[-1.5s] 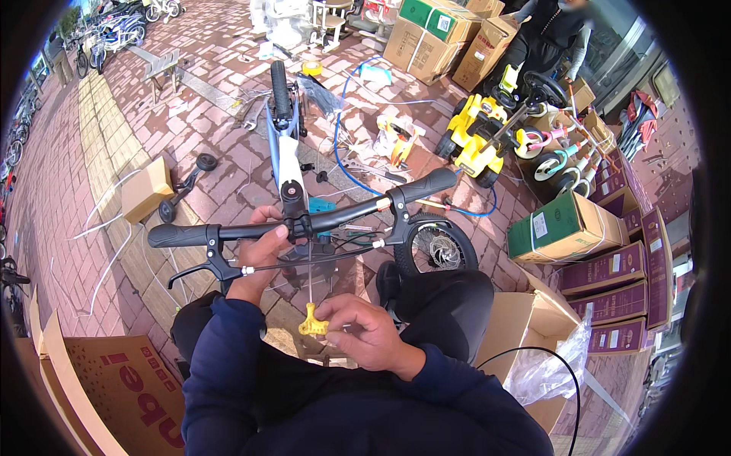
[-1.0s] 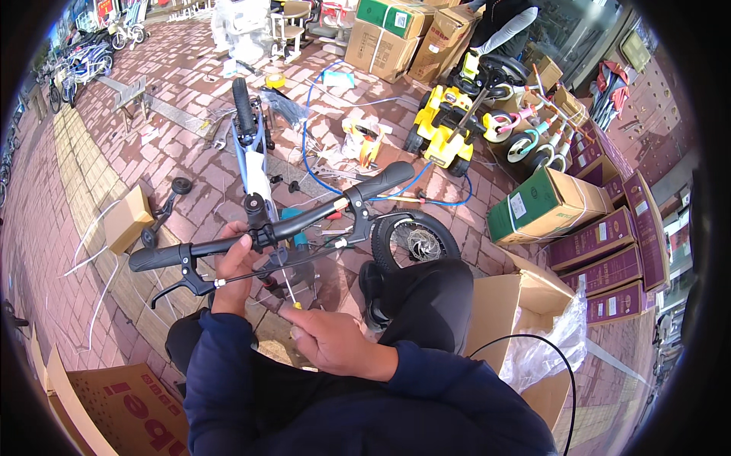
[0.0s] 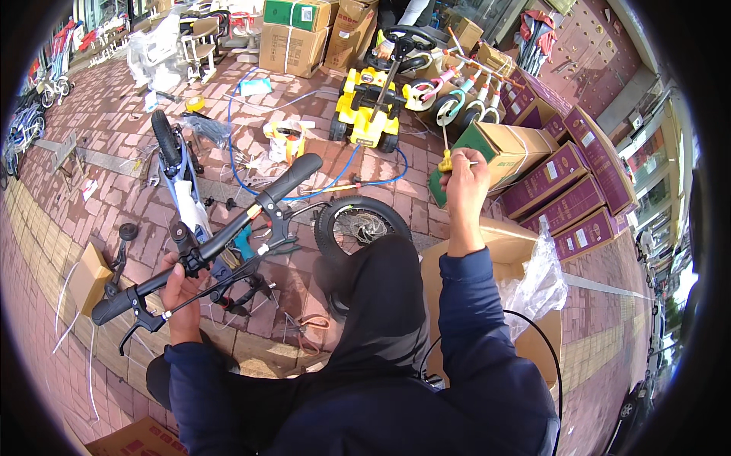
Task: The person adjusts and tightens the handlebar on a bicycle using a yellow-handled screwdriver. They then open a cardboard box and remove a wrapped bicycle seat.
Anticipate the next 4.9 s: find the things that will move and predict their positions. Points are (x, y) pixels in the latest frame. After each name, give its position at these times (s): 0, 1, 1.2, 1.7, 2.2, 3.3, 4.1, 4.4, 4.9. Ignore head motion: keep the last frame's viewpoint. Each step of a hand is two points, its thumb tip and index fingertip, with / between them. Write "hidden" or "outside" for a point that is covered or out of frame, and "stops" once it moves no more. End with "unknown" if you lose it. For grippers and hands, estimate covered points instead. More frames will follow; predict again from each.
yellow-handled hex screwdriver: (445, 158) (454, 146) (390, 177) (304, 274) (262, 322) (242, 337) (237, 340) (239, 348) (238, 340)
light blue bicycle with black handlebar: (192, 260) (190, 260) (192, 260) (202, 260) (207, 256) (203, 260) (200, 260) (206, 257) (205, 256)
left hand: (176, 265)/(179, 254) (174, 266)/(178, 253) (175, 266)/(179, 253) (185, 267)/(185, 257) (196, 277)/(199, 260) (208, 284)/(217, 285) stops
right hand: (453, 157)/(447, 160) (458, 141)/(454, 143) (399, 169)/(395, 171) (314, 279)/(306, 267) (269, 328)/(267, 322) (245, 360)/(235, 320) (239, 363)/(229, 323) (248, 367)/(234, 339) (244, 360)/(234, 335)

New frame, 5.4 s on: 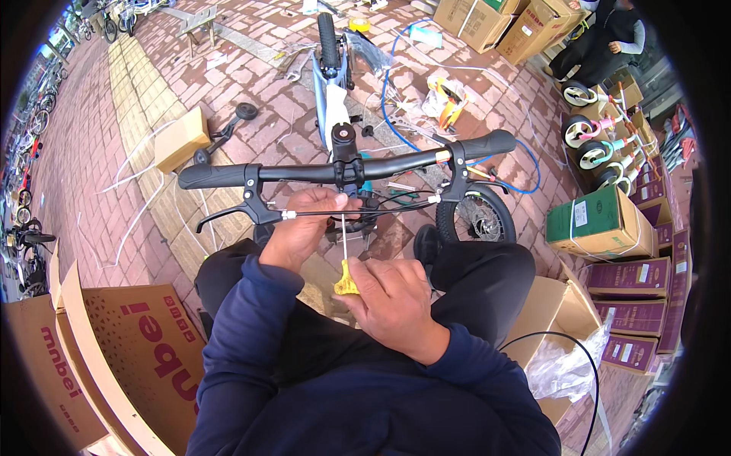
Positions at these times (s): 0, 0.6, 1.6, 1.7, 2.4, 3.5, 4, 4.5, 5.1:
yellow-handled hex screwdriver: (345, 275) (352, 265) (418, 331) (423, 331) (411, 336) (389, 250) (394, 253) (390, 252) (369, 258)
left hand: (342, 195)/(346, 201) (343, 193)/(349, 201) (316, 181)/(311, 164) (316, 181)/(311, 165) (320, 163)/(314, 163) (356, 197)/(360, 195) (361, 201)/(369, 197) (359, 201)/(369, 196) (352, 194)/(366, 198)
right hand: (350, 294)/(352, 266) (338, 300)/(343, 265) (403, 340)/(404, 325) (408, 341)/(409, 326) (394, 343)/(397, 331) (395, 252)/(382, 251) (397, 258)/(390, 256) (391, 260)/(387, 257) (367, 282)/(367, 243)

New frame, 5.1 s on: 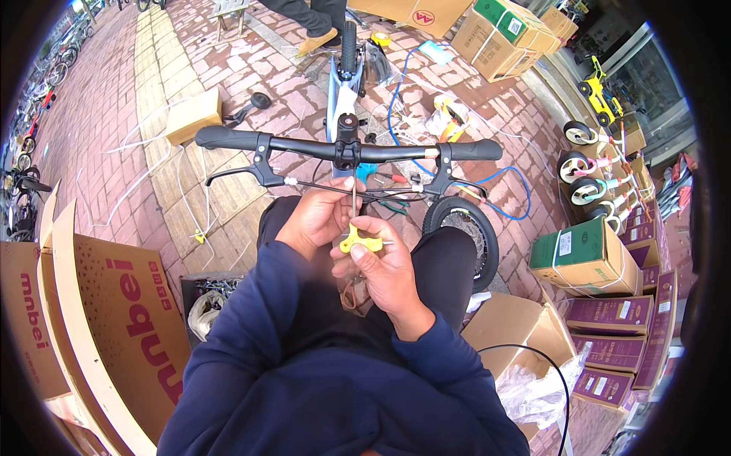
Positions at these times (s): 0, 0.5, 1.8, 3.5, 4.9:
yellow-handled hex screwdriver: (354, 234) (365, 227) (362, 226) (365, 216) (361, 210)
left hand: (347, 177)/(360, 183) (352, 178)/(360, 185) (353, 174)/(357, 186) (362, 177)/(369, 191) (343, 164)/(324, 150)
right hand: (349, 247)/(354, 217) (352, 239)/(359, 229) (345, 258)/(354, 228) (357, 249)/(377, 209) (360, 241)/(368, 223)

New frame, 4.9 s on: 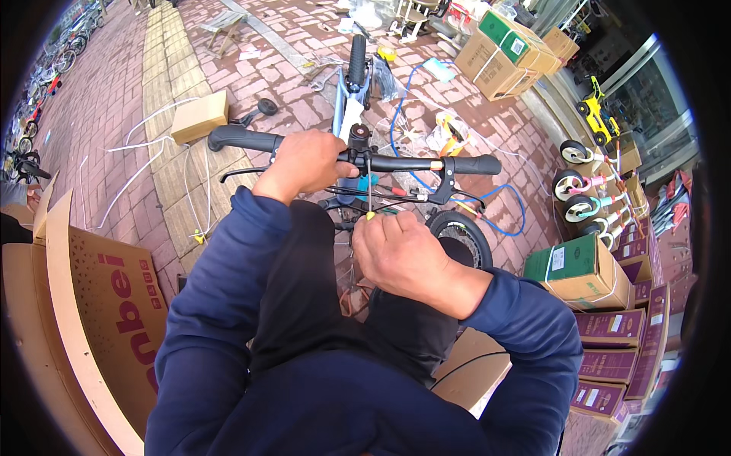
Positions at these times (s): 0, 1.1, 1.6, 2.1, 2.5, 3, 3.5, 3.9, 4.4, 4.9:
yellow-handled hex screwdriver: (370, 214) (374, 199) (370, 180) (361, 223) (364, 222) (362, 217) (353, 229) (363, 211) (353, 220) (350, 220)
left hand: (353, 171)/(335, 157) (355, 172)/(333, 160) (352, 172)/(336, 157) (355, 172)/(336, 159) (357, 171)/(337, 161) (356, 172)/(337, 158) (347, 164)/(354, 162) stops
right hand: (367, 244)/(376, 227) (377, 234)/(377, 207) (377, 210)/(362, 183) (338, 221)/(362, 187) (342, 219)/(365, 192) (347, 207)/(354, 184) (338, 250)/(359, 207) (354, 225)/(366, 211) (352, 235)/(364, 199) (335, 235)/(355, 205)

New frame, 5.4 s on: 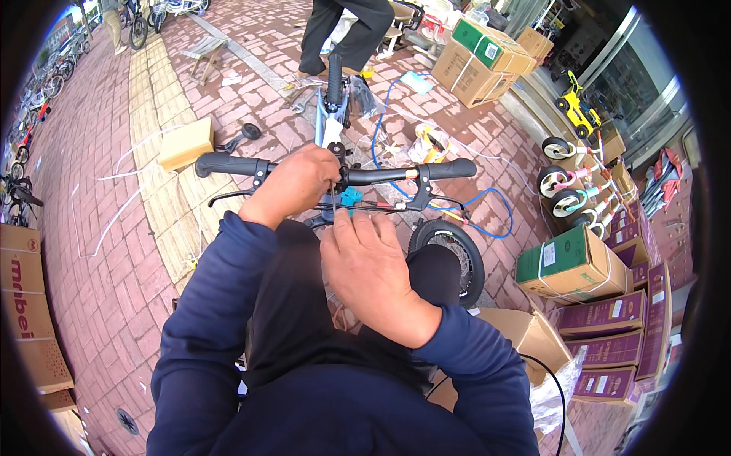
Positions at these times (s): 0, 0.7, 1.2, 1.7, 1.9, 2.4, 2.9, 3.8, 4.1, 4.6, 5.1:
yellow-handled hex screwdriver: (335, 207) (337, 226) (335, 234) (329, 228) (330, 205) (331, 212) (321, 221) (624, 299) (520, 201) (506, 178) (580, 207)
light blue bicycle with black handlebar: (342, 174) (340, 174) (341, 175) (330, 173) (333, 175) (331, 177) (330, 175) (327, 175) (326, 175) stops
left hand: (325, 180)/(334, 179) (327, 180)/(334, 180) (327, 180)/(333, 179) (318, 185)/(325, 180) (322, 185)/(328, 180) (324, 183)/(316, 167) (327, 185)/(316, 171) (312, 185)/(309, 161) (322, 187)/(313, 165) (328, 190)/(304, 180) (323, 189)/(301, 177)
right hand: (339, 255)/(338, 228) (319, 250)/(325, 219) (304, 244)/(316, 246) (309, 241)/(312, 205) (323, 254)/(320, 227) (330, 242)/(329, 217) (319, 256)/(330, 225) (624, 285)/(615, 282) (516, 209)/(509, 202) (508, 190)/(492, 182) (588, 204)/(576, 204)

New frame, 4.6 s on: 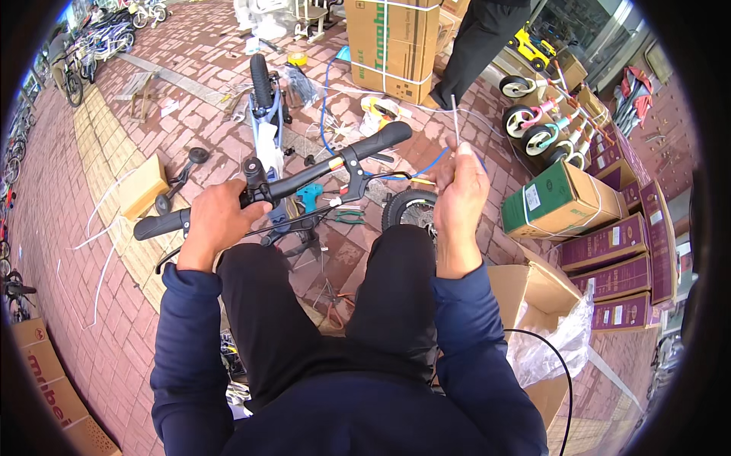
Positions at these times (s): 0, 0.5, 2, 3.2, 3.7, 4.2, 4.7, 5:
yellow-handled hex screwdriver: (458, 139) (553, 148) (278, 223) (289, 233) (274, 244) hidden hidden hidden
light blue bicycle with black handlebar: (259, 193) (255, 194) (263, 191) (261, 193) (260, 192) (260, 192) (263, 197) (275, 192)
left hand: (266, 207)/(241, 204) (261, 207)/(237, 201) (278, 205)/(242, 204) (274, 205)/(241, 201) (274, 206)/(240, 203) (272, 206)/(241, 201) (241, 249)/(243, 247) (264, 219)/(255, 196)
right hand: (463, 153)/(443, 147) (562, 142)/(548, 146) (270, 270)/(286, 235) (295, 280)/(300, 272) (243, 292)/(269, 289) (290, 165)/(303, 166) (296, 191)/(302, 179) (320, 177)/(317, 176)

